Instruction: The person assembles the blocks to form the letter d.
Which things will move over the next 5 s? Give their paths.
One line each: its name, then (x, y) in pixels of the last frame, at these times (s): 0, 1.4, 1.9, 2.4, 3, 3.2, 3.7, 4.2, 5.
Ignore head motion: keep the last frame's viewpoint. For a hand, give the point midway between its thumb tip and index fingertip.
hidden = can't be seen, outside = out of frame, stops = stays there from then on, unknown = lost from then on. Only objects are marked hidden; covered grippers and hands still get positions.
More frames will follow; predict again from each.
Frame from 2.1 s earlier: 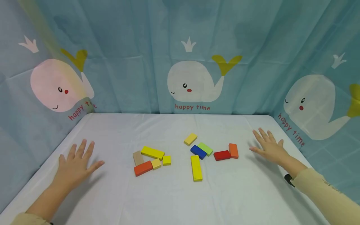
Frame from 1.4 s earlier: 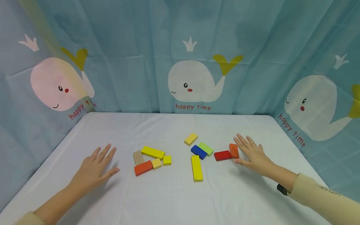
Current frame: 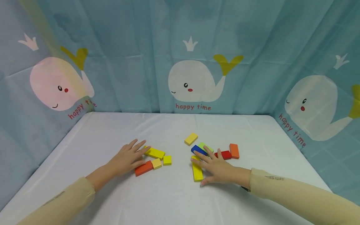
long yellow block: (197, 169) (189, 188) stops
long yellow block: (154, 153) (155, 153) (156, 153) (169, 150) (180, 159) (181, 158) (185, 161) stops
left hand: (143, 156) (149, 154) (149, 154) (163, 150) (175, 159) (176, 164) (178, 170) (177, 169) (186, 178)
right hand: (192, 175) (182, 197) (188, 201) unknown

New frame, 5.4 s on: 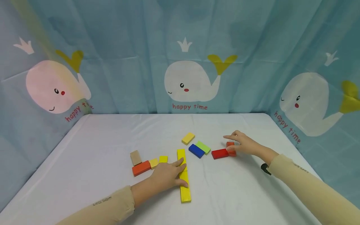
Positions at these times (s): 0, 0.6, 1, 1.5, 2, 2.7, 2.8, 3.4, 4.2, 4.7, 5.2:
red block: (219, 154) (219, 153) (217, 143) (208, 133) (184, 135) (176, 141) (175, 141) (177, 141) (180, 143) stops
right hand: (223, 144) (220, 155) (217, 144) (208, 133) (183, 134) (174, 138) (171, 138) (173, 140) (175, 141) (206, 134) (225, 145)

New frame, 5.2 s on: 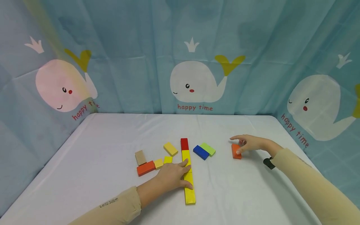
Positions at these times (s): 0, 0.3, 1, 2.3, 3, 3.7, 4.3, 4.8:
orange block: (236, 151) (236, 151) (236, 151) (197, 127) (184, 132) stops
left hand: (189, 180) (189, 180) (189, 180) (189, 180) (190, 180) (189, 180) (181, 176) (164, 154)
right hand: (230, 147) (231, 151) (232, 153) (196, 124) (182, 131) (182, 130) (190, 141) (184, 175)

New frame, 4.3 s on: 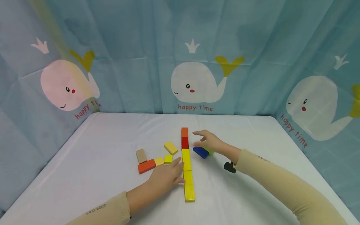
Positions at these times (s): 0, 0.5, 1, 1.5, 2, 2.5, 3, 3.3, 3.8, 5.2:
light green block: (210, 151) (210, 151) (210, 151) (210, 151) (210, 151) (210, 151) (210, 151) (210, 151) (208, 147) (161, 156)
left hand: (181, 174) (164, 152) (168, 151) (171, 151) (172, 151) (175, 149) (199, 145) (205, 147) (203, 147) (154, 160)
right hand: (189, 140) (184, 173) unknown

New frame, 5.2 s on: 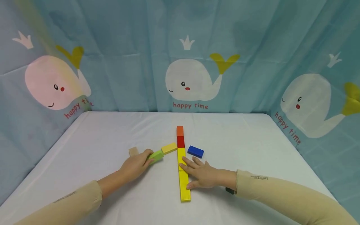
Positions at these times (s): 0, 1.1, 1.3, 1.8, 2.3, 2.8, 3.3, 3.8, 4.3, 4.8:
left hand: (149, 160) (149, 162) (152, 161) (154, 160) (154, 160) (153, 158) (162, 159) (159, 156) (152, 156) (154, 156)

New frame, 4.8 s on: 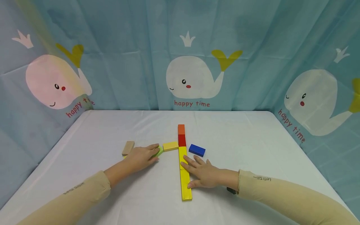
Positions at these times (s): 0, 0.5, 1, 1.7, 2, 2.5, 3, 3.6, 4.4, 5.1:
blue block: (197, 150) (197, 150) (197, 150) (194, 148) (177, 150) (150, 166) (144, 172) (143, 168) stops
left hand: (155, 155) (172, 147) (189, 149) (189, 150) (172, 153) (145, 168) (140, 179) (141, 175) (136, 164) (126, 149)

